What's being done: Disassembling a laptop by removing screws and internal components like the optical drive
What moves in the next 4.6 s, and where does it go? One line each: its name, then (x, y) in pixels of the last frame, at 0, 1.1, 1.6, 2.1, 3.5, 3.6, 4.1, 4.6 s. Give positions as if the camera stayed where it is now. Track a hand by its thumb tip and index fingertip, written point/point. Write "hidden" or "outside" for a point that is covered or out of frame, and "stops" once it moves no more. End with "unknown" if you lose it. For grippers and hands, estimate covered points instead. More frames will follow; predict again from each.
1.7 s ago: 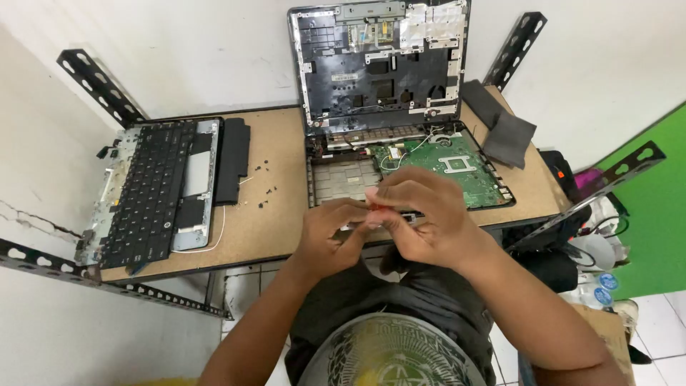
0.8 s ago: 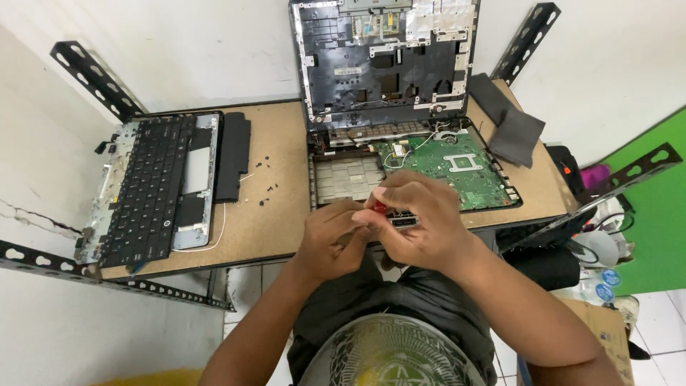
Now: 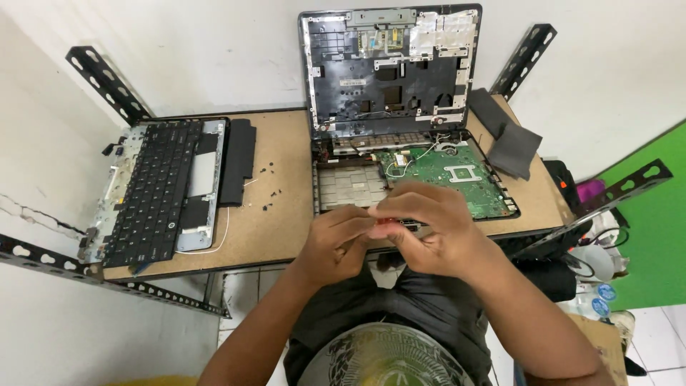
silver optical drive with yellow label: (392, 228) (380, 233) (379, 240) (387, 236) (369, 237) (370, 237) (373, 232) (382, 228)
red-handled screwdriver: (386, 221) (386, 225) (380, 228) (383, 221) (378, 227) (382, 223) (388, 222) (440, 199)
left hand: (378, 226)/(386, 227) (380, 224)/(389, 230) (376, 227)/(383, 226) (371, 221)/(386, 226) (387, 228)/(386, 224) (391, 228)/(389, 224) (387, 233)/(382, 224) (391, 235)/(389, 223)
right hand: (374, 228)/(369, 216) (398, 224)/(368, 203) (385, 221)/(363, 218) (362, 220)/(364, 209) (381, 216)/(366, 211) (382, 218)/(370, 210) (381, 215)/(374, 202) (433, 195)/(423, 174)

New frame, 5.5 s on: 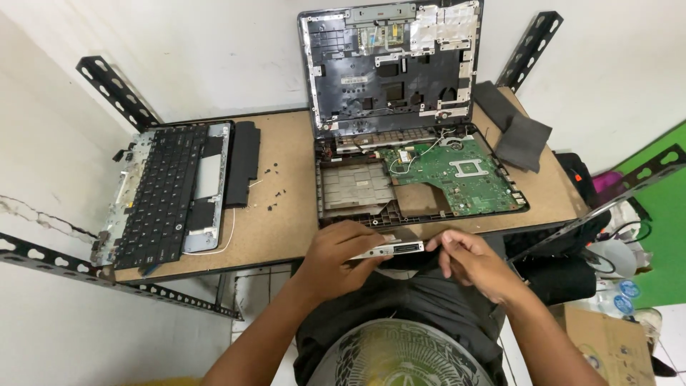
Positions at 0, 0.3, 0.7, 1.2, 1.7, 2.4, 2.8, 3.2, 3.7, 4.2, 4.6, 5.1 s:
silver optical drive with yellow label: (386, 251) (369, 264) (267, 170) (287, 123) (283, 130) (287, 130) (290, 127) (287, 127) (285, 127) stops
red-handled screwdriver: (442, 242) (442, 248) (428, 251) (446, 249) hidden hidden hidden hidden hidden (538, 194) (533, 182) (530, 178)
left hand: (389, 253)/(390, 240) (376, 268)/(371, 257) (264, 169)/(264, 161) (281, 126)/(287, 115) (285, 153)/(292, 141) (305, 150)/(295, 117) (304, 147)/(299, 112) (291, 151)/(300, 115) (277, 150)/(293, 119) (293, 150)/(299, 118) (291, 152)/(286, 125) (295, 149)/(288, 120)
right hand: (445, 235)/(430, 248) (432, 242)/(419, 258) (415, 249)/(406, 262) (428, 244)/(417, 256) (445, 240)/(432, 255) (483, 249)/(462, 257) (567, 213)/(545, 216) (537, 183)/(531, 191) (520, 212)/(513, 230) (542, 180)/(527, 186) (543, 169)/(525, 173) (539, 163)/(522, 167)

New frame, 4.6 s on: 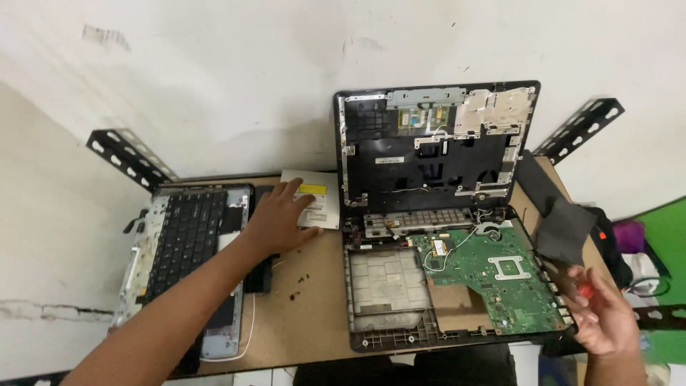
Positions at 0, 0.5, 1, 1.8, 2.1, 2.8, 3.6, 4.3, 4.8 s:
red-handled screwdriver: (581, 287) (579, 284) (580, 289) (583, 287) (583, 286) (582, 291) (591, 298) (607, 304) (610, 309)
left hand: (318, 231)/(312, 198) (324, 233)/(317, 200) (380, 291)/(372, 264) (361, 326)/(350, 295) (360, 331)/(352, 298) (357, 326)/(351, 301) (363, 329)/(354, 302) (373, 328)/(358, 302) (377, 327)/(361, 305)
right hand: (593, 274)/(572, 275) (590, 269)/(570, 271) (592, 270)/(572, 269) (593, 268)/(574, 271) (590, 268)/(573, 269) (587, 271)/(573, 273) (594, 279)/(580, 280) (615, 303)/(608, 292) (592, 309)/(581, 296)

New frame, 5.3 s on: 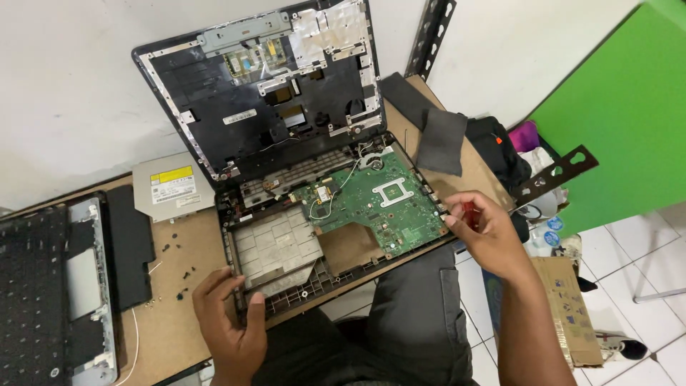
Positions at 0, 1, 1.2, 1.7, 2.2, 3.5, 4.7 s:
red-handled screwdriver: (469, 214) (466, 215) (465, 213) (467, 211) (467, 210) (463, 212) (395, 202)
right hand: (447, 220)/(444, 205) (450, 223)/(447, 207) (451, 221)/(449, 206) (451, 218)/(448, 206) (453, 221)/(449, 206) (456, 219)/(454, 208) (380, 210)/(373, 198)

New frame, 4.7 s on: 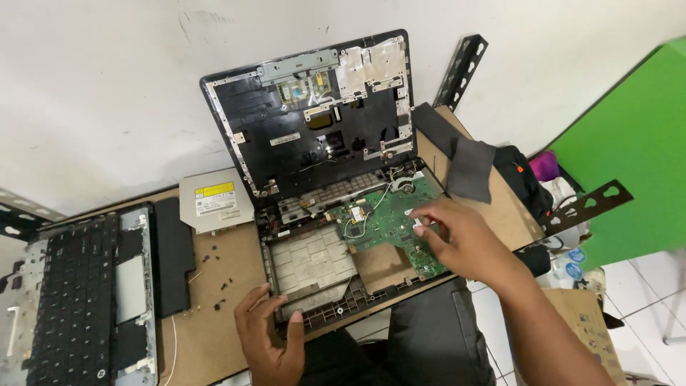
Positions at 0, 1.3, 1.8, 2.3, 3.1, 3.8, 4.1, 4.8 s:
red-handled screwdriver: (431, 224) hidden hidden hidden hidden (398, 197) (386, 200) (435, 180)
right hand: (417, 231)/(409, 219) (397, 226)/(385, 216) (383, 227)/(359, 228) (392, 229)/(361, 228) (423, 176)/(394, 165) (394, 203)/(382, 197) (386, 207)/(373, 204) (439, 193)/(413, 164)

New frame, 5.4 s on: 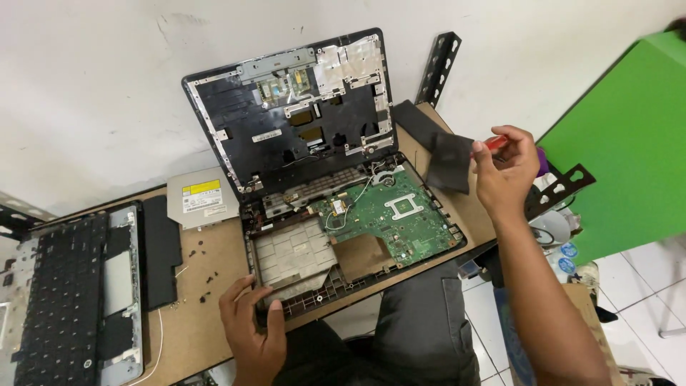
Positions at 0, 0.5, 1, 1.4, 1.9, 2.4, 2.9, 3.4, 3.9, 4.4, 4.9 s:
red-handled screwdriver: (489, 147) (464, 167) (459, 167) (454, 167) (451, 167) (449, 169) (462, 172) (458, 175) (456, 176) (453, 178) hidden
right hand: (478, 139)/(495, 130) (456, 166)/(467, 162) (454, 168)/(462, 163) (453, 171)/(460, 164) (455, 174)/(462, 163) (454, 175)/(460, 165) (463, 173)/(462, 161) (460, 174)/(455, 165) (446, 153)/(442, 152) (376, 180)/(371, 173) (436, 188)/(433, 182)

